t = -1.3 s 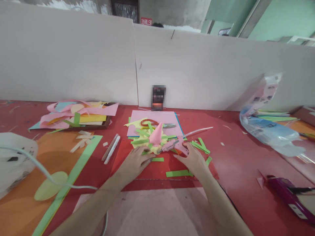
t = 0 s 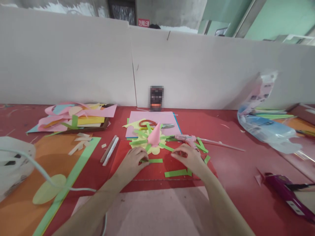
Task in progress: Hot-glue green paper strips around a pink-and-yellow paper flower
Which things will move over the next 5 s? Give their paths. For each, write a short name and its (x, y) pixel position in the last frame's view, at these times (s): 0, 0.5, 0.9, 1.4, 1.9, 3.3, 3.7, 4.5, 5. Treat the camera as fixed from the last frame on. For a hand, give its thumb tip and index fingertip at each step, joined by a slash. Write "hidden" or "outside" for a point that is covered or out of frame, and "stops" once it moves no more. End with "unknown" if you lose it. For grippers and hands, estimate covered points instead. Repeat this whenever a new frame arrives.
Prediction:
green paper strip: (176, 173) (174, 174) (161, 168) (168, 161) (164, 160) (162, 155) (161, 153) (160, 152) (154, 145)
green paper strip: (154, 161) (154, 161) (152, 168) (156, 167) stops
left hand: (150, 162)/(148, 161) (152, 164)/(150, 159) (152, 163)/(151, 165) (151, 151)/(151, 158) (156, 155)/(157, 157) (158, 163)/(162, 163) (159, 161)/(160, 163) (156, 157)/(157, 160) (152, 151)/(152, 154)
right hand: (174, 154)/(174, 154) (171, 175)/(171, 176) (165, 168)/(164, 166) (163, 158)/(163, 155) (160, 156)/(161, 154) (165, 149)/(165, 151) (161, 149)/(165, 150) (165, 145)/(167, 148) (175, 142)/(172, 143)

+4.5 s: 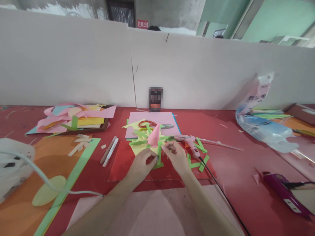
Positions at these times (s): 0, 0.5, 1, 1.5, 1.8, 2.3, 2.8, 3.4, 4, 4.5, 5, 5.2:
green paper strip: (159, 153) (153, 146) (157, 151) (156, 154) (156, 154) (155, 155) (155, 157) stops
left hand: (156, 157)/(157, 160) (151, 152)/(152, 155) (153, 155)/(154, 157) (152, 157)/(153, 158) (153, 158)/(153, 158) (153, 158)/(153, 158) (152, 156)/(153, 150) stops
right hand: (164, 146)/(167, 148) (174, 143)/(171, 144) (173, 145)/(171, 144) (164, 151)/(161, 150) (162, 151)/(158, 148) (162, 151)/(157, 148) (161, 150)/(156, 145) (161, 151)/(156, 146) (163, 149)/(158, 146) (164, 150)/(160, 151) stops

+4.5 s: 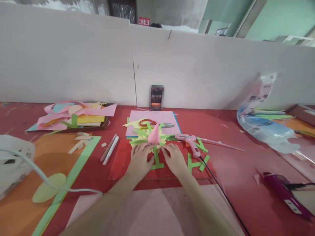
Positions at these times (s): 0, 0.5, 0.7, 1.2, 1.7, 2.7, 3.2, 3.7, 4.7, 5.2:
left hand: (151, 156)/(155, 148) (152, 156)/(155, 148) (153, 156)/(155, 148) (151, 156)/(155, 148) (151, 156)/(155, 148) (151, 155)/(155, 150) (150, 155)/(155, 148) (149, 154)/(155, 148) (160, 161)/(159, 149) (156, 159)/(157, 151)
right hand: (164, 149)/(160, 150) (164, 149)/(160, 150) (164, 149)/(160, 149) (160, 153)/(157, 148) (160, 152)/(157, 150) (161, 151)/(158, 153) (162, 151)/(157, 148) (161, 155)/(155, 147) (166, 150)/(161, 146) (165, 153)/(156, 148)

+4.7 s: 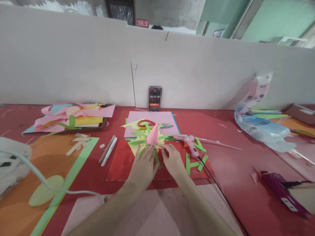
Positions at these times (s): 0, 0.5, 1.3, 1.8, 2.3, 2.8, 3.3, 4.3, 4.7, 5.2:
pink hot glue gun: (188, 140) (188, 140) (188, 140) (188, 140) (188, 140) (188, 140) (188, 140) (195, 135) (196, 137) (197, 138)
left hand: (158, 161)/(158, 150) (154, 160)/(155, 152) (153, 160)/(153, 150) (153, 160)/(154, 150) (153, 160)/(154, 150) (161, 164)/(159, 151) (158, 161)/(157, 154) (152, 154)/(156, 152) (150, 153)/(155, 150) (145, 135)/(149, 131)
right hand: (165, 150)/(159, 147) (164, 153)/(155, 148) (164, 153)/(155, 150) (165, 154)/(156, 151) (165, 155)/(156, 152) (169, 152)/(163, 154) (170, 152)/(163, 153) (198, 139)/(198, 142) (199, 138)/(202, 139) (182, 139)/(180, 141)

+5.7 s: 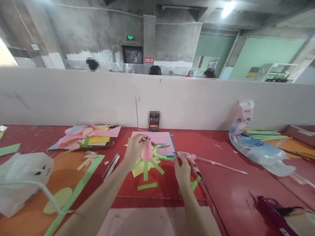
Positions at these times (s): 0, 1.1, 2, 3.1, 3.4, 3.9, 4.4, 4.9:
pink hot glue gun: (190, 158) hidden (193, 155) (201, 148) (201, 148) (199, 147) (171, 158) (169, 160)
green paper strip: (147, 186) (147, 186) (147, 186) (153, 189) (183, 176) (180, 180) hidden hidden
left hand: (148, 139)/(149, 138) (150, 142)/(151, 138) (145, 155)/(145, 152) (146, 190)/(149, 190) (176, 180)/(177, 179) (159, 179)/(163, 178) (141, 169)/(144, 169) (141, 170)/(144, 170)

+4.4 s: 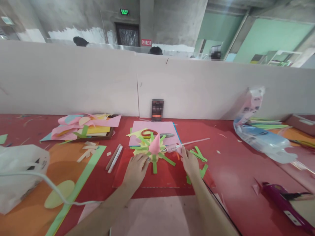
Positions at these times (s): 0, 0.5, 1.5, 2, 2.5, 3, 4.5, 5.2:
left hand: (148, 160)/(150, 160) (147, 161)/(151, 161) (152, 164)/(152, 159) (155, 170)/(157, 159) (155, 170)/(158, 164) (155, 170)/(158, 163) (147, 162)/(151, 156) (149, 166)/(150, 158)
right hand: (183, 150)/(180, 153) (176, 152)/(179, 154) (174, 158)/(179, 154) stops

